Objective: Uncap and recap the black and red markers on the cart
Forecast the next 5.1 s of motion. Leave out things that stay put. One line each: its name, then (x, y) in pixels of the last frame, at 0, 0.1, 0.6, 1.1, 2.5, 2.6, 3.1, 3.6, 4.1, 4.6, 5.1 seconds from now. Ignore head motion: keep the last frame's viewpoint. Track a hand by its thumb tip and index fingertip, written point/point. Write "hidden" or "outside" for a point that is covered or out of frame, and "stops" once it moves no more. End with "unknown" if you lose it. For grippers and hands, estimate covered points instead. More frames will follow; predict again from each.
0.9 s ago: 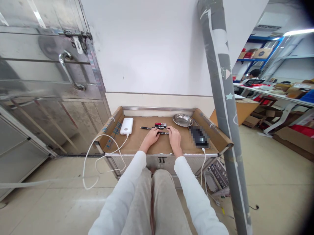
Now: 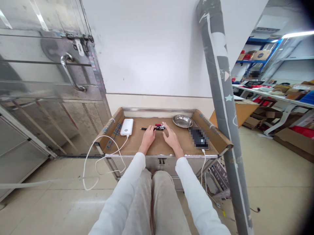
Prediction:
black marker: (156, 130) (155, 131) (149, 130) (147, 129) stops
left hand: (155, 130)/(158, 128) (156, 131)/(158, 128) (146, 132)/(148, 131) (151, 131)/(152, 130) (163, 129)/(164, 129) (163, 128)/(164, 128) (163, 129)/(164, 129) (162, 127)/(164, 125) (163, 127)/(163, 127) (159, 131)/(163, 127) (161, 129)/(163, 127)
right hand: (165, 133)/(163, 123) (164, 134)/(164, 122) (166, 133)/(163, 128) (165, 133)/(163, 130) (171, 128)/(170, 128) (171, 128)/(169, 128) (169, 128)/(167, 129) (168, 128)/(166, 129) (169, 127)/(166, 128) (168, 128)/(166, 128) (172, 128)/(169, 127)

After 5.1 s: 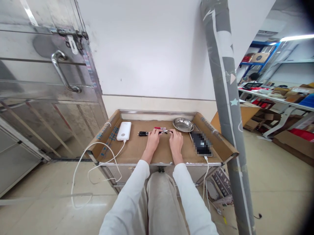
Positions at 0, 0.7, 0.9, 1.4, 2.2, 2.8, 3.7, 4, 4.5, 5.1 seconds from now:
black marker: (160, 133) (148, 134) (147, 135) stops
black marker: (160, 131) (160, 131) (160, 131) (160, 131) (163, 131) (165, 131) (158, 134) (148, 135) (146, 134) (144, 134)
left hand: (161, 134)/(162, 131) (149, 136)/(150, 134) (145, 139)/(148, 136) (151, 136)/(151, 133) (161, 134)/(163, 133) (163, 134)/(166, 130) (159, 135)/(160, 135) (152, 138)/(151, 137) (148, 138)/(150, 137) (153, 136)/(154, 134)
right hand: (172, 132)/(169, 132) (167, 135)/(165, 128) (167, 135)/(165, 132) (167, 133)/(166, 134) (167, 134)/(165, 133) (169, 133)/(169, 133) (164, 136)/(160, 132) (163, 138)/(159, 129) (163, 136)/(159, 132) (165, 133)/(163, 128)

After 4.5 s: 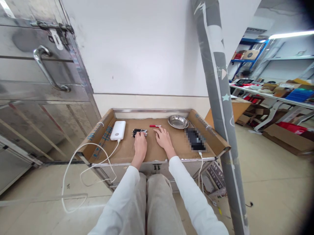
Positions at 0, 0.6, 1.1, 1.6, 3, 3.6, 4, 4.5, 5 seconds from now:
red marker: (156, 126) (156, 126) (156, 126) (155, 126) (148, 132) (138, 138) stops
left hand: (142, 137)/(145, 135) (148, 134)/(149, 132) (155, 129)/(155, 129) (156, 130)/(158, 130) (150, 134)/(149, 133) (154, 138)/(154, 138) (155, 139)/(155, 139) (155, 139)/(156, 139) (135, 138)/(136, 136)

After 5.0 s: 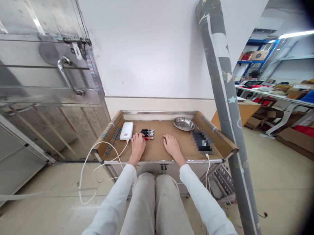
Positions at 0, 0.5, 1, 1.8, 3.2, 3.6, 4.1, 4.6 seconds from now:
red marker: (147, 138) (159, 136) (161, 126) (163, 133) stops
black marker: (147, 135) (147, 135) (147, 135) (147, 135) (153, 137) (161, 136) stops
left hand: (142, 138)/(144, 137) (159, 137)/(159, 137) (160, 123)/(159, 121) (158, 135)/(160, 134) (154, 138)/(153, 136) (162, 136)/(161, 133) (157, 132)/(158, 130) (159, 137)/(160, 136)
right hand: (165, 140)/(163, 137) (161, 130)/(160, 133) (166, 130)/(164, 130) (163, 137)/(161, 135) (167, 137)/(164, 135) (164, 138)/(161, 137) (165, 138)/(162, 135) (165, 136)/(162, 134)

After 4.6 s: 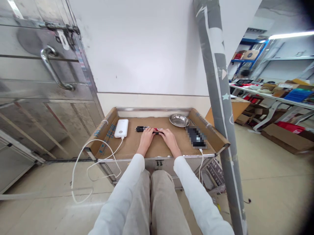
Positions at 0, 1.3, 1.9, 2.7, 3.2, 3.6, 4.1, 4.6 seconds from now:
black marker: (141, 131) (141, 131) (142, 131) (156, 132) (157, 131) (157, 130) (157, 134) (156, 133)
left hand: (155, 134)/(156, 133) (154, 132)/(155, 132) (149, 132)/(151, 131) (156, 133)/(157, 129) (154, 130)/(153, 125) (152, 129)/(151, 126) (157, 135)/(156, 134) (154, 133)/(155, 132)

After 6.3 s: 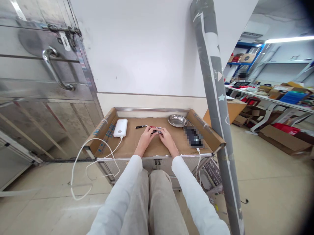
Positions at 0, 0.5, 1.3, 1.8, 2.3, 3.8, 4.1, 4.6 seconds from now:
black marker: (142, 126) (142, 126) (142, 126) (142, 126) (142, 126) (144, 129) (146, 129) (156, 132)
left hand: (157, 133)/(157, 129) (152, 129)/(153, 126) (153, 131)/(154, 130) (154, 134)/(154, 134) (155, 136)/(155, 136) (143, 131)/(144, 128) (146, 130)/(147, 130) (157, 134)/(155, 129)

